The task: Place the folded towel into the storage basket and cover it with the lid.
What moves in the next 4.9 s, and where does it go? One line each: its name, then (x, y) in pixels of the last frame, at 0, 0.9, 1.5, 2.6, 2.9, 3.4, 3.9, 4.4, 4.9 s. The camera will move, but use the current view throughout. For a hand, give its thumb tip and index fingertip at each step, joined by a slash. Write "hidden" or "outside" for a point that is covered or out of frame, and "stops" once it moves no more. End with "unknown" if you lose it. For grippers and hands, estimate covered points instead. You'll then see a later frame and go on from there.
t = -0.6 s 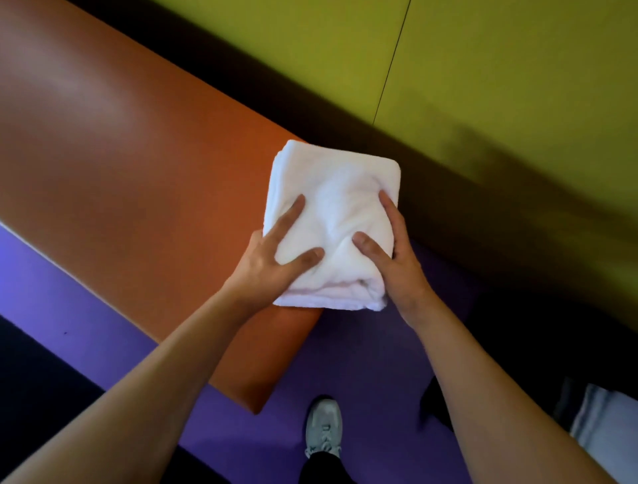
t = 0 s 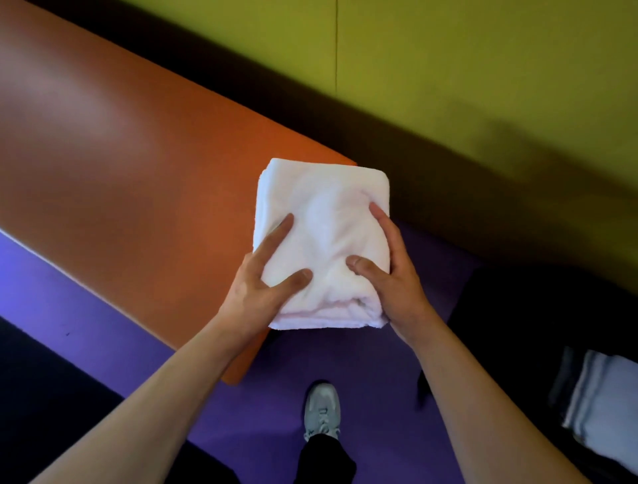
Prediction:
folded white towel: (322, 245) outside (613, 403) (563, 379) (598, 397) (598, 397) hidden hidden hidden
brown woven basket lid: hidden hidden (517, 319) (517, 319) (517, 319) (542, 336) (573, 372) (609, 400) (614, 409)
left hand: (306, 275)/(295, 221) outside (578, 400)/(580, 363) (521, 387)/(545, 365) (552, 382)/(577, 349) (545, 387)/(556, 359) (567, 456)/(629, 446) (589, 475)/outside (588, 472)/outside
right hand: (349, 259)/(372, 210) outside (606, 402)/(630, 381) (566, 401)/(562, 371) (585, 398)/(584, 371) (629, 362)/(616, 351) outside outside outside

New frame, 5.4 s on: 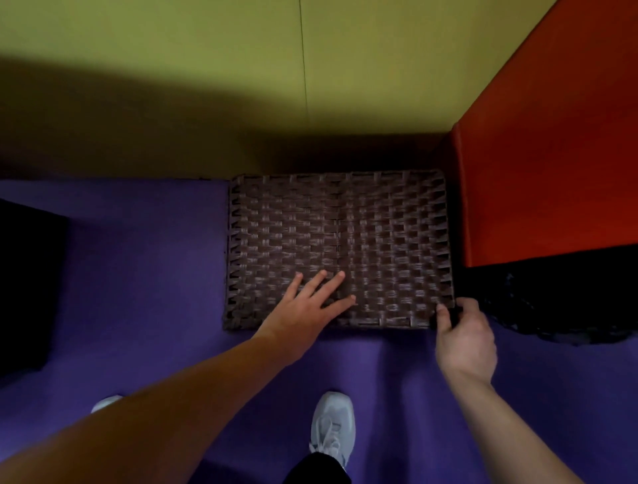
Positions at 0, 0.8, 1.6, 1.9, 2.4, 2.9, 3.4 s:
left hand: (310, 315)/(353, 289) (267, 291)/(249, 258) (240, 289)/(237, 264) (246, 300)/(241, 268) (246, 293)/(244, 266) (247, 297)/(248, 268) (247, 294)/(249, 263)
right hand: (444, 307)/(457, 303) (422, 285)/(446, 250) (420, 278)/(439, 257) (418, 281)/(452, 257) (423, 278)/(460, 258) (423, 272)/(458, 250) (413, 273)/(443, 239)

